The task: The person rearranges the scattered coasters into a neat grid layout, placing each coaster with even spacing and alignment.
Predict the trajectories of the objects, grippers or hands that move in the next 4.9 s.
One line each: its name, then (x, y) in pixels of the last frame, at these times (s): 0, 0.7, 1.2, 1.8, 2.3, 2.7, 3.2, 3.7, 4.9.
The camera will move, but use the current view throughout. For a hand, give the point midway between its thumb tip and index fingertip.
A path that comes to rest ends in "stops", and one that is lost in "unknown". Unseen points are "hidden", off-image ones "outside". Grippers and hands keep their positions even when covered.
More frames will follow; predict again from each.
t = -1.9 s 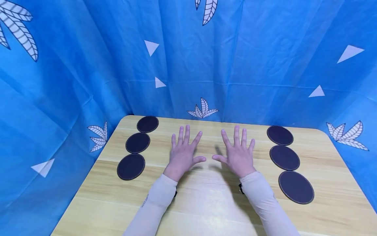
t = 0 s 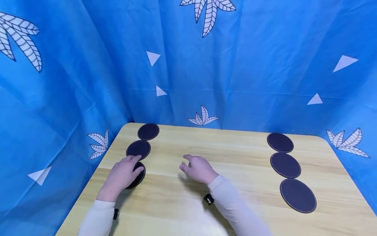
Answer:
round dark coaster: (133, 175) (133, 175) (134, 175) (134, 175) (134, 175) (135, 173) (139, 173) (143, 166) (160, 163)
left hand: (138, 162) (123, 171) (123, 175) (123, 172) (121, 170) (121, 168) (126, 167) (130, 160) (147, 157)
right hand: (179, 161) (159, 172) (148, 176) (142, 179) (143, 178) (143, 174) (147, 168) (151, 161) (166, 157)

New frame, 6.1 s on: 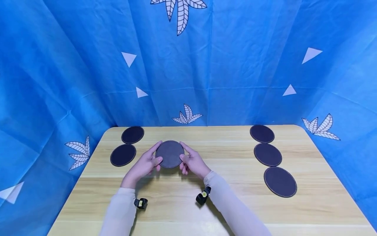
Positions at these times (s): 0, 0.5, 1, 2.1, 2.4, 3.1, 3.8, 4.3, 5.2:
round dark coaster: (170, 154) (178, 152) (186, 150) (198, 146) (203, 144) (215, 139) (225, 137) stops
left hand: (159, 149) (167, 147) (175, 144) (188, 139) (193, 138) (205, 134) (215, 134) (217, 136) (212, 139)
right hand: (178, 149) (186, 146) (194, 145) (206, 141) (211, 139) (223, 135) (234, 134) (235, 136) (226, 135)

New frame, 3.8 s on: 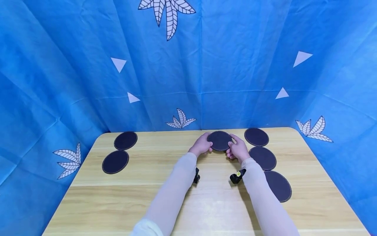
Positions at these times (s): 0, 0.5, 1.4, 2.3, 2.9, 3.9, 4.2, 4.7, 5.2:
left hand: (209, 138) (211, 139) (206, 144) (160, 150) (126, 155) (101, 160) stops
right hand: (228, 138) (229, 139) (220, 139) (174, 151) (148, 159) (127, 158) (123, 159) (121, 159) (120, 160)

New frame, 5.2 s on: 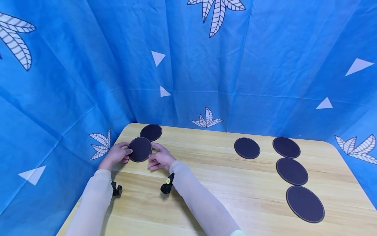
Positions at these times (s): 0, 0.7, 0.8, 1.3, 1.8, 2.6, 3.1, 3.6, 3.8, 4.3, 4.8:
round dark coaster: (140, 149) (148, 145) (150, 145) (157, 142) (164, 141) (178, 141) (187, 141) (197, 141) (200, 141) (209, 142) (218, 144)
left hand: (128, 149) (135, 143) (136, 143) (145, 141) (153, 140) (168, 140) (176, 140) (187, 140) (190, 140) (199, 140) (209, 142)
right hand: (146, 151) (156, 144) (157, 143) (164, 140) (171, 139) (185, 140) (194, 140) (204, 141) (207, 141) (216, 142) (225, 144)

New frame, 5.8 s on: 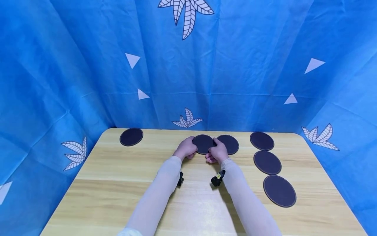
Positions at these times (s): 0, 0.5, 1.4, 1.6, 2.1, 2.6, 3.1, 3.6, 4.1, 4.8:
round dark coaster: (131, 137) (131, 137) (131, 137) (131, 137) (131, 137) (132, 136) (133, 135) (137, 132) (147, 131) (165, 134)
left hand: (192, 142) (194, 143) (162, 141) (149, 137) (123, 136) (120, 135) (122, 135) (126, 131) (134, 131) (154, 133)
right hand: (210, 143) (209, 142) (174, 144) (165, 143) (148, 141) (141, 137) (139, 138) (144, 135) (155, 130) (172, 132)

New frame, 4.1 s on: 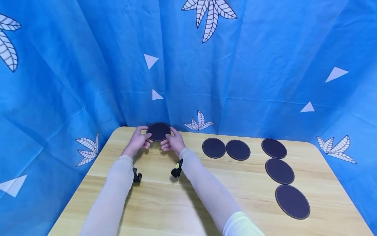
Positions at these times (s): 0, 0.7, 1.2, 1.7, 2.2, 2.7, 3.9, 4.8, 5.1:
round dark coaster: (158, 132) (177, 136) (188, 143) (192, 146) stops
left hand: (146, 131) (165, 134) (177, 140) (182, 143) (181, 144) (181, 144) (180, 143) (189, 143) (202, 146)
right hand: (166, 131) (184, 134) (193, 142) (198, 144) (198, 144) (198, 144) (197, 144) (195, 150) (205, 151)

